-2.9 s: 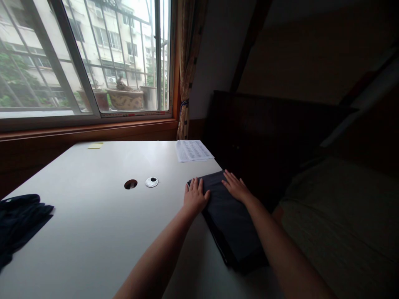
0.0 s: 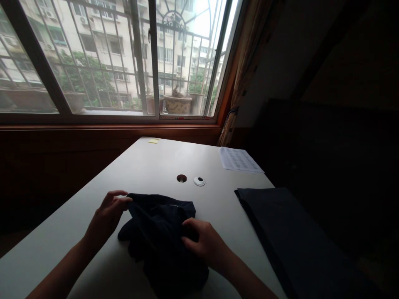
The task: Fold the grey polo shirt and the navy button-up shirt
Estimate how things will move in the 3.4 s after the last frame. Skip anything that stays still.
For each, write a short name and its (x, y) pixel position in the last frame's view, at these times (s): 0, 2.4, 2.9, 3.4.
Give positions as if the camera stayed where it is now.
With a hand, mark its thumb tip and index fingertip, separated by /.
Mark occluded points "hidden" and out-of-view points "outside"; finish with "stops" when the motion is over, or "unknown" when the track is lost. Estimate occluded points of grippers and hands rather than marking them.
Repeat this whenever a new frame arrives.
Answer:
navy button-up shirt: (163, 237) (197, 252) (189, 238) (182, 227)
left hand: (126, 205)/(131, 202) (161, 271)/(163, 251) unknown
right hand: (184, 243)/(180, 230) (241, 232)/(231, 225) unknown

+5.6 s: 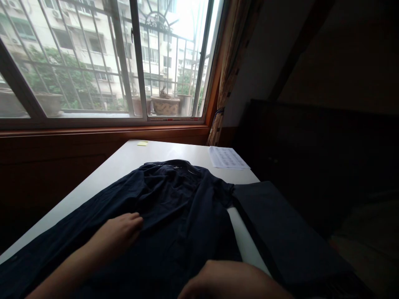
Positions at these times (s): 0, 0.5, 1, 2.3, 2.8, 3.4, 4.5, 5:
left hand: (135, 228)/(140, 232) (64, 216)/(52, 229) (145, 250)/(152, 251) (133, 254)/(137, 259) (164, 191)/(167, 191) (163, 191)/(167, 191) (166, 189)/(166, 190) (168, 192)/(170, 192)
right hand: outside (193, 236)/(187, 235) (194, 235)/(188, 235) (196, 261)/(196, 267) (189, 184)/(188, 183) (185, 183)/(184, 184) (180, 185)/(180, 186) (173, 191)/(172, 190)

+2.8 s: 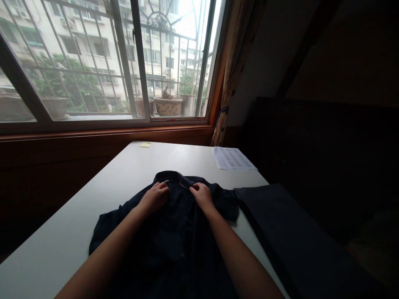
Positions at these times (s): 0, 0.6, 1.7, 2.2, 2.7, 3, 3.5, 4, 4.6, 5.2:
navy button-up shirt: (173, 239) (171, 232) stops
right hand: (193, 187)/(192, 187) (189, 187)/(188, 187) (184, 189)/(184, 190) (176, 195)/(175, 195) (178, 193)/(176, 196) (178, 193)/(175, 196) (178, 192)/(180, 195) (177, 202)/(175, 197) (189, 195)/(184, 194) (181, 195)/(179, 196)

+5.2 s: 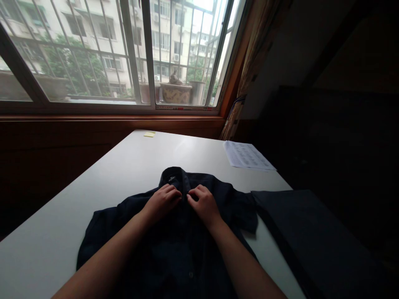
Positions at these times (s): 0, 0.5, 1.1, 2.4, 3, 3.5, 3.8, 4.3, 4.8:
right hand: (188, 195)/(187, 196) (194, 189)/(192, 189) (191, 192)/(189, 195) (188, 196)/(189, 202) (186, 197)/(184, 196) stops

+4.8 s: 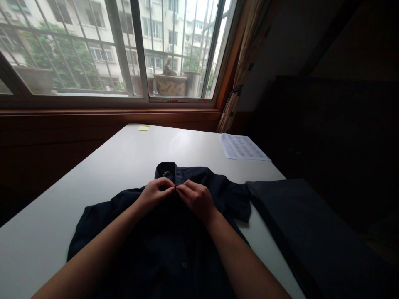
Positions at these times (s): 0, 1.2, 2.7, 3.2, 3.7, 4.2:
left hand: (175, 189)/(175, 189) (177, 187)/(173, 184) (178, 188)/(174, 186) (176, 183)/(171, 180) (170, 182)/(172, 177) (161, 182)/(164, 174)
right hand: (179, 191)/(176, 190) (179, 192)/(176, 188) (180, 195)/(178, 194) (180, 191)/(180, 185) (183, 187)/(181, 176) (175, 202)/(178, 197)

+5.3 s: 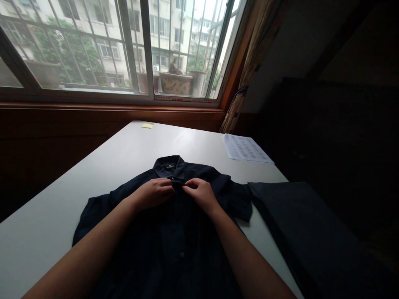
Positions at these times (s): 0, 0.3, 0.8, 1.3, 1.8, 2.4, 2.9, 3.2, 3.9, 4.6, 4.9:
left hand: (173, 194)/(175, 197) (175, 194)/(174, 197) (175, 193)/(173, 196) (175, 192)/(171, 195) (174, 192)/(176, 192) (173, 191)/(175, 192) (173, 191)/(176, 191) (173, 190)/(176, 191) (172, 190)/(174, 190) (165, 183)/(169, 181) (166, 183)/(172, 178)
right hand: (184, 187)/(183, 186) (181, 189)/(180, 188) (181, 189)/(180, 192) (179, 192)/(177, 190) (178, 190)/(177, 190) (180, 191)/(177, 188) (180, 190)/(178, 191) (181, 190)/(177, 190) (182, 189)/(180, 190) (179, 207)/(180, 189) (184, 230)/(182, 194)

